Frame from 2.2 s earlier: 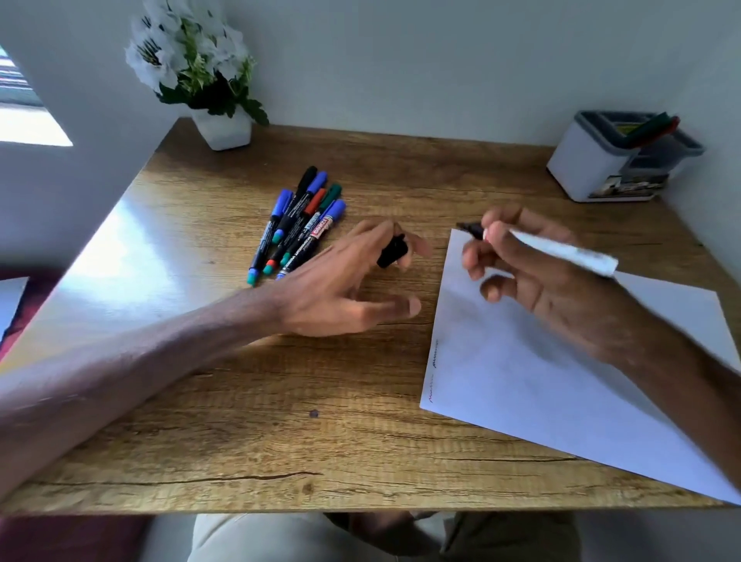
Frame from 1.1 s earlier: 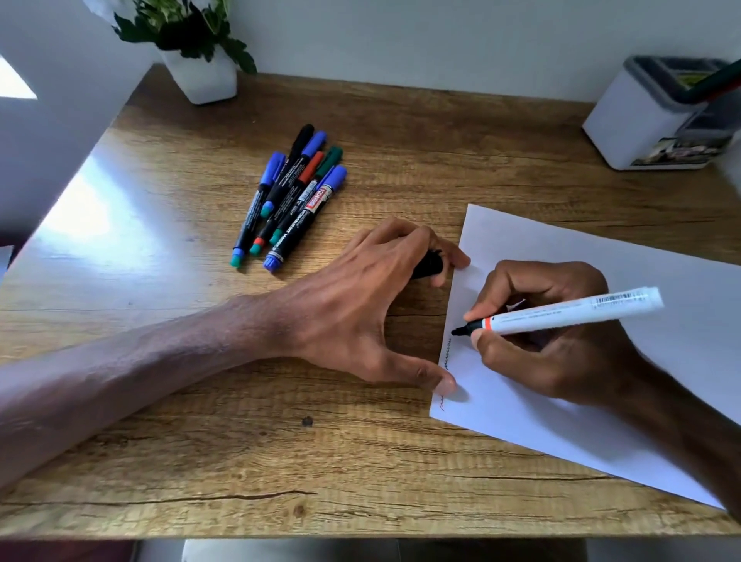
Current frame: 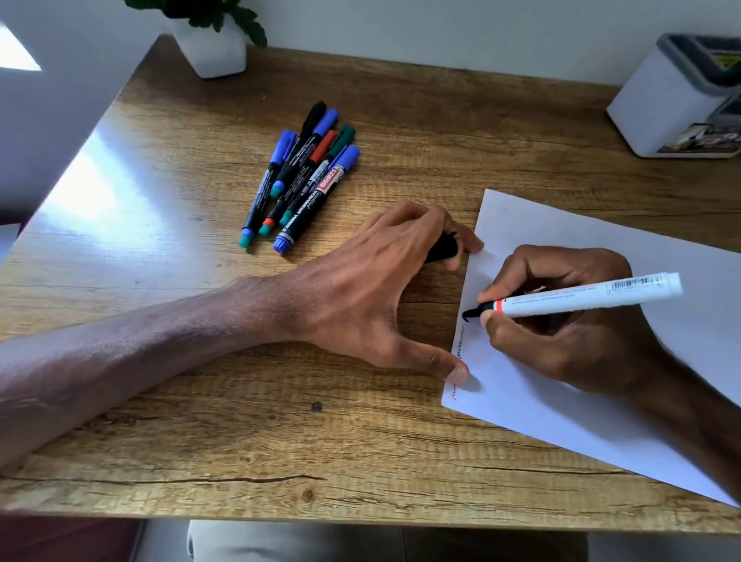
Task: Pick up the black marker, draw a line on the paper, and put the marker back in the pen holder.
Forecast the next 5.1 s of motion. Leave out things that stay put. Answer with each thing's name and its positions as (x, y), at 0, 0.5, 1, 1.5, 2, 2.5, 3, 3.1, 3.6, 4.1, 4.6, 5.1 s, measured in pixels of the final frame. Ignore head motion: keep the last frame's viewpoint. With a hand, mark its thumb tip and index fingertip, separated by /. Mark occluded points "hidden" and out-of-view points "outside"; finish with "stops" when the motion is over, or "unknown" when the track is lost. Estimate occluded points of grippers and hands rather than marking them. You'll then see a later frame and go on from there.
white-barrelled black marker: (575, 298) (577, 292) (575, 286) (575, 276) (611, 255) (592, 239) (575, 250) (567, 251) (572, 245) (556, 242) (565, 243) (619, 173)
black marker cap: (442, 247) (442, 247) (443, 247) (442, 248) (441, 248) (430, 236) (437, 244) (441, 249) (445, 237) (446, 237) (454, 237) (562, 125)
left hand: (469, 378)/(457, 259) (469, 383)/(452, 268) (471, 381)/(455, 265) (472, 379)/(467, 257) (470, 371)/(455, 264) (440, 243)/(448, 241) (450, 256)/(466, 230) (450, 258)/(466, 230) (450, 252)/(458, 226) (447, 249)/(463, 231) (452, 248)/(471, 237) (571, 138)/(565, 128)
right hand: (480, 319)/(487, 313) (481, 313)/(486, 305) (481, 305)/(489, 302) (483, 295)/(488, 296) (508, 259)/(518, 263) (549, 233)/(528, 222) (521, 248)/(511, 241) (514, 249)/(508, 241) (519, 245)/(514, 235) (505, 249)/(504, 212) (512, 256)/(514, 222) (605, 171)/(615, 134)

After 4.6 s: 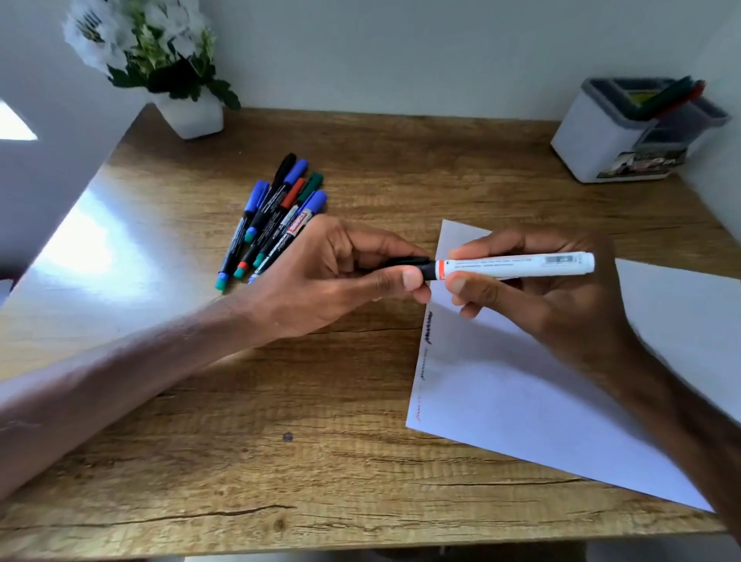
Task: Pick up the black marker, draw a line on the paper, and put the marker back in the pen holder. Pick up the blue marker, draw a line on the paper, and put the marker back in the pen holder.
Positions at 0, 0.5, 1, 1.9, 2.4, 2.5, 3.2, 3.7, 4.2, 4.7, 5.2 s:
white-barrelled black marker: (506, 267) (537, 205) (634, 121) (645, 94) (629, 102) stops
black marker cap: (409, 268) (470, 173) (690, 54) (657, 86) stops
thick blue marker with black barrel: (287, 240) (287, 240) (287, 240) (287, 240) (287, 240) (287, 240) (305, 235) (317, 231) (382, 221) (417, 210) (430, 241)
blue marker cap with clip: (315, 202) (315, 202) (315, 202) (315, 202) (315, 202) (315, 202) (327, 208) (335, 212) (350, 147) (373, 206) (394, 232)
white sheet of paper: (573, 357) (573, 357) (581, 351) (580, 330) (574, 345) (568, 357) (551, 366) stops
left hand: (406, 277)/(424, 266) (493, 178)/(491, 169) (493, 261)/(496, 228) (495, 245)/(491, 217) (490, 255)/(493, 228) (486, 261)/(487, 234) (348, 220)/(345, 204) (333, 217)/(308, 210) (372, 178)/(357, 176) (372, 211)/(376, 180) (382, 237)/(388, 200)
right hand: (457, 282)/(456, 252) (529, 204)/(532, 172) (660, 102)/outside (644, 91)/(666, 47) (594, 113)/(578, 99) (538, 150)/(518, 142) (416, 200)/(392, 198) (420, 209)/(398, 207) (384, 207)/(369, 192) (410, 215)/(400, 192) (399, 239)/(392, 216)

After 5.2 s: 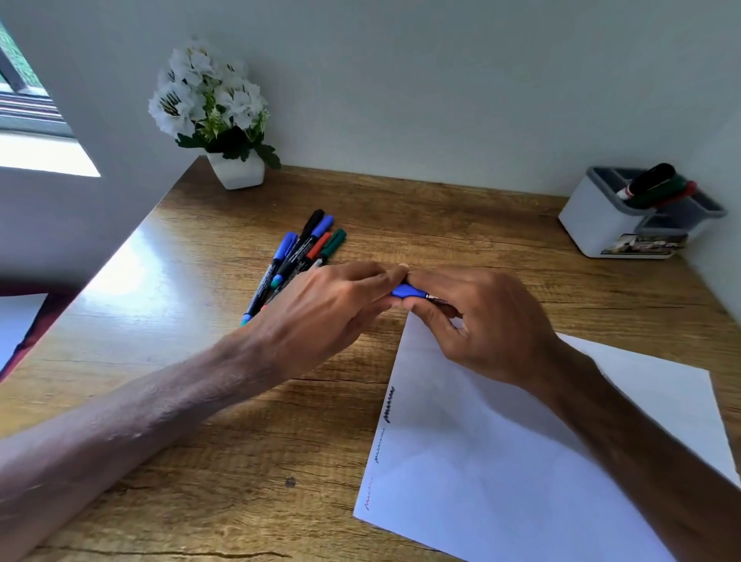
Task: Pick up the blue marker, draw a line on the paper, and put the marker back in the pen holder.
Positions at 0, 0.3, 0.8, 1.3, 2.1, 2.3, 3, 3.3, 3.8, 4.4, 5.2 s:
thick blue marker with black barrel: (440, 301) (439, 307) (441, 298) (445, 280) (487, 262) (474, 347) (478, 361) (474, 366) (473, 364) (473, 360) (471, 351)
blue marker cap with clip: (406, 291) (408, 298) (407, 287) (376, 262) (373, 269) (372, 269) (377, 274) stops
left hand: (395, 297)/(404, 263) (392, 301)/(400, 272) (390, 293)/(405, 256) (372, 267)/(370, 259) (390, 315)/(372, 286) (396, 312)/(372, 287) (410, 334)/(371, 291) stops
right hand: (411, 299)/(406, 277) (407, 303)/(401, 279) (398, 297)/(399, 268) (457, 278)/(438, 272) (438, 261)/(420, 266) (420, 369)/(412, 348) (414, 381)/(420, 377) (409, 387)/(414, 381) (409, 384)/(413, 380) (410, 381)/(415, 378) (411, 369)/(416, 371)

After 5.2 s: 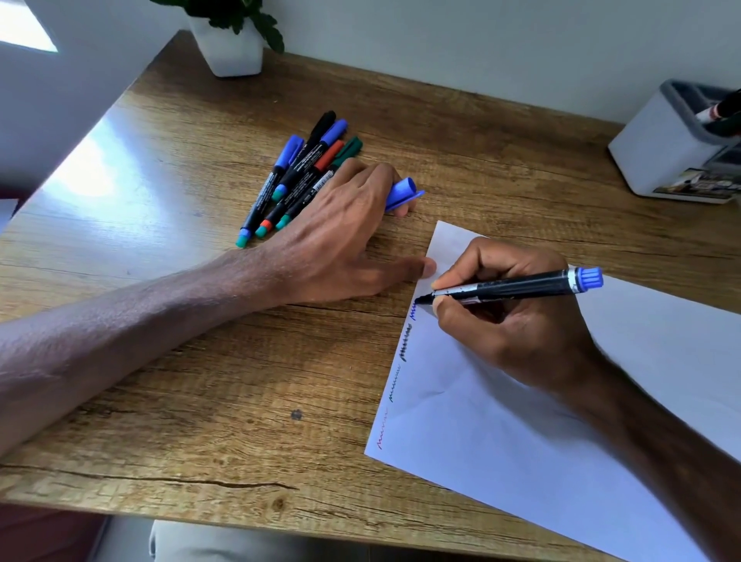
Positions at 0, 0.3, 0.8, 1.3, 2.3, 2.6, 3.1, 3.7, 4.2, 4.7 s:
thick blue marker with black barrel: (509, 289) (511, 285) (511, 276) (539, 239) (537, 223) (517, 230) (507, 236) (522, 194) (622, 159) outside
blue marker cap with clip: (402, 192) (401, 193) (400, 192) (402, 193) (419, 214) (421, 227) (417, 237) (481, 159) (699, 78) outside
left hand: (436, 267)/(388, 215) (436, 266)/(391, 213) (434, 263)/(390, 215) (431, 245)/(392, 218) (415, 221)/(424, 202) (429, 233)/(429, 214) (430, 246)/(427, 235) (497, 175)/(498, 163) (519, 213)/(521, 200) (509, 215)/(516, 207)
right hand: (436, 304)/(442, 306) (436, 298)/(444, 301) (439, 288)/(446, 294) (491, 229)/(470, 215) (519, 211)/(494, 203) (496, 218)/(489, 217) (487, 233)/(483, 224) (535, 198)/(536, 175) (670, 114)/(709, 78) outside

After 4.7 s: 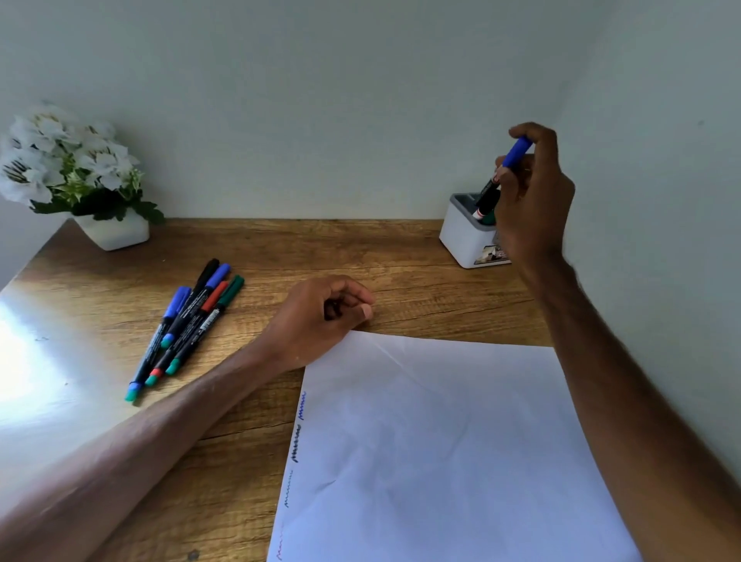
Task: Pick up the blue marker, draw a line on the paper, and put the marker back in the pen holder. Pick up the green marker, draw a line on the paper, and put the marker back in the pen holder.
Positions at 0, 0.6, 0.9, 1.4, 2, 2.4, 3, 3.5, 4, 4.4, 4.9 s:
thick blue marker with black barrel: (498, 177) (481, 204) stops
blue marker cap with clip: (516, 152) (489, 193) (485, 198) stops
slim green marker with black barrel: (201, 330) (201, 330) (201, 330) (201, 330) (201, 330) (201, 330) (198, 342) (270, 312) (330, 287) (324, 308) (321, 322)
green marker cap: (230, 291) (230, 291) (230, 291) (230, 291) (230, 291) (230, 291) (235, 318) (257, 312) (281, 306) (285, 312) (292, 317)
white sheet of paper: (446, 450) (446, 450) (446, 450) (446, 450) (426, 466) (411, 444) stops
left hand: (368, 309)/(371, 302) (365, 310)/(371, 303) (365, 310)/(371, 303) (353, 314)/(357, 298) (306, 284)/(315, 277) (208, 250)/(218, 255) (191, 258)/(203, 260) (238, 300)/(264, 258) (282, 313)/(287, 295) (283, 316)/(286, 297) (277, 329)/(280, 304)
right hand: (508, 169)/(518, 134) (486, 194)/(497, 173) (465, 196)/(476, 174) (355, 267)/(345, 263) (326, 412)/(311, 414) (306, 341)/(288, 347) (241, 327)/(217, 313) (289, 302)/(277, 296) (319, 304)/(314, 286) (306, 315)/(296, 299) (302, 323)/(293, 300)

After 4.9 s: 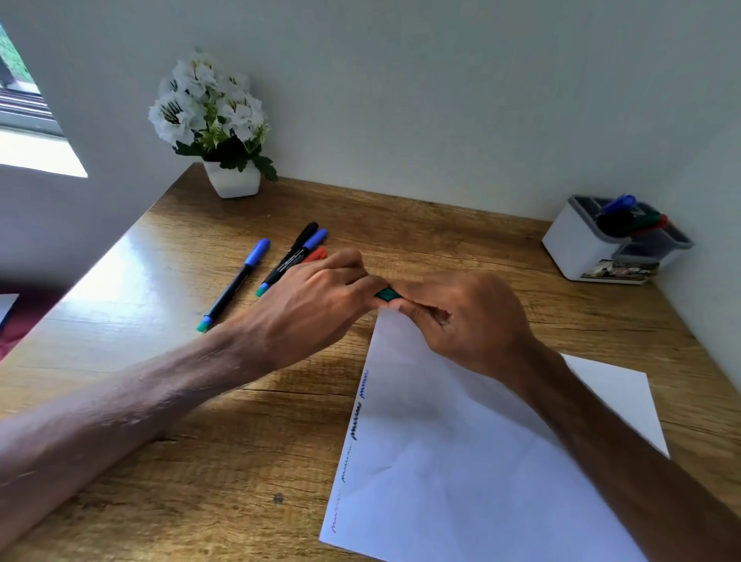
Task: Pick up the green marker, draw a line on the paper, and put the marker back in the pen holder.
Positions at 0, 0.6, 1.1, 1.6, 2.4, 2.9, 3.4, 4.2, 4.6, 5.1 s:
slim green marker with black barrel: (423, 307) (459, 249) (463, 289) (445, 350) (447, 354) (445, 353) (445, 351) (445, 343) (444, 340) (444, 336)
green marker cap: (387, 294) (361, 266) (356, 262) (364, 269) stops
left hand: (373, 304)/(378, 279) (377, 309)/(353, 288) (374, 302)/(353, 290) (384, 343)/(362, 289) (384, 329)/(360, 293) stops
right hand: (397, 303)/(390, 278) (445, 259)/(432, 234) (421, 278)/(396, 275) (389, 371)/(381, 372) (386, 380)/(384, 380) (384, 374)/(383, 376) (384, 371)/(385, 372) (384, 367)/(385, 367) (384, 363)/(384, 364) (385, 357)/(386, 361)

